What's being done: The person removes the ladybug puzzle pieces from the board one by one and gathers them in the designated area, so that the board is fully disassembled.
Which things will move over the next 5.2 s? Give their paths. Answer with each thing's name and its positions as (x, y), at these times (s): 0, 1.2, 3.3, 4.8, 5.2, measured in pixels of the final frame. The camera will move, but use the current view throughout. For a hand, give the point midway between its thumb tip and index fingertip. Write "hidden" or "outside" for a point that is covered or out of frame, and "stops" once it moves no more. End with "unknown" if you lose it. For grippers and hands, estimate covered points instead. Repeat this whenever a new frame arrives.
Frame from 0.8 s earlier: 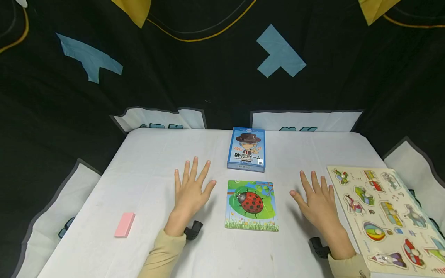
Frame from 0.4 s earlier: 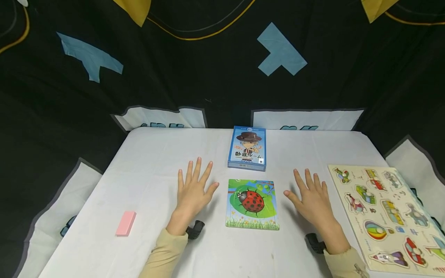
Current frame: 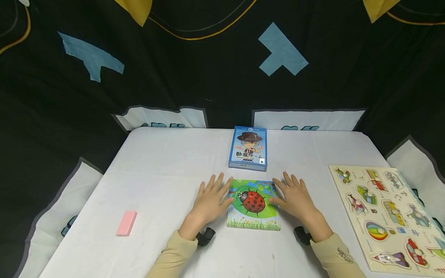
blue and green corner puzzle piece: (267, 188) (267, 188) (320, 194) stops
blue, green and red edge puzzle piece: (252, 188) (252, 188) (252, 188) (254, 186) (296, 185)
right hand: (266, 188) (261, 193) (298, 180) (258, 184) (295, 181)

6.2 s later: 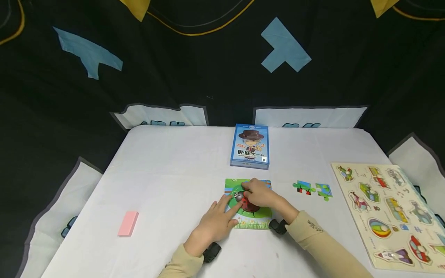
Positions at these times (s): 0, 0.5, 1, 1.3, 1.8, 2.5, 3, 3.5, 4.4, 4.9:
green corner puzzle piece: (233, 186) (232, 186) (236, 187) (279, 180) stops
red and light green edge puzzle piece: (267, 204) (267, 204) (267, 204) (267, 204) (267, 204) (267, 204) (267, 204) (263, 205) (328, 209) (328, 206)
right hand: (237, 189) (234, 186) (239, 181) (276, 176) (269, 183) (258, 202) (273, 194) (256, 200) (323, 201) (268, 194)

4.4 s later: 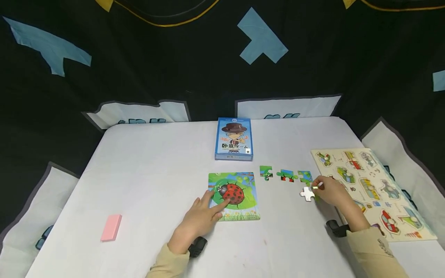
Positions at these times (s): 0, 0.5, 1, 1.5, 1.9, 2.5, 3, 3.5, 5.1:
red spotted puzzle piece: (234, 195) (234, 195) (234, 195) (232, 191) (275, 188) (284, 191) (292, 193) stops
green ladybug-head puzzle piece: (219, 195) (219, 195) (219, 195) (219, 195) (219, 195) (219, 195) (219, 195) (219, 192) (270, 191)
right hand: (305, 187) (254, 185) (230, 194) (231, 191) (272, 183) (267, 185) (217, 194) (222, 189) (244, 208)

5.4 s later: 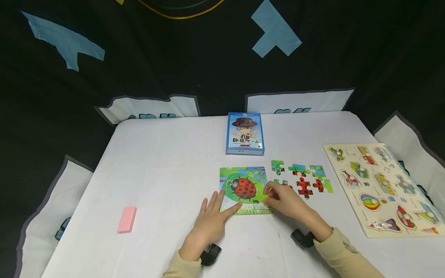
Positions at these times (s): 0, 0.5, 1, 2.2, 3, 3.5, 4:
light green grassy corner puzzle piece: (261, 204) (329, 207) (330, 208) (336, 209) stops
grassy edge puzzle piece: (246, 208) (246, 208) (246, 208) (246, 205) (311, 211) stops
right hand: (258, 197) (323, 200) (317, 199) (249, 200) (307, 200) (243, 202) (231, 202)

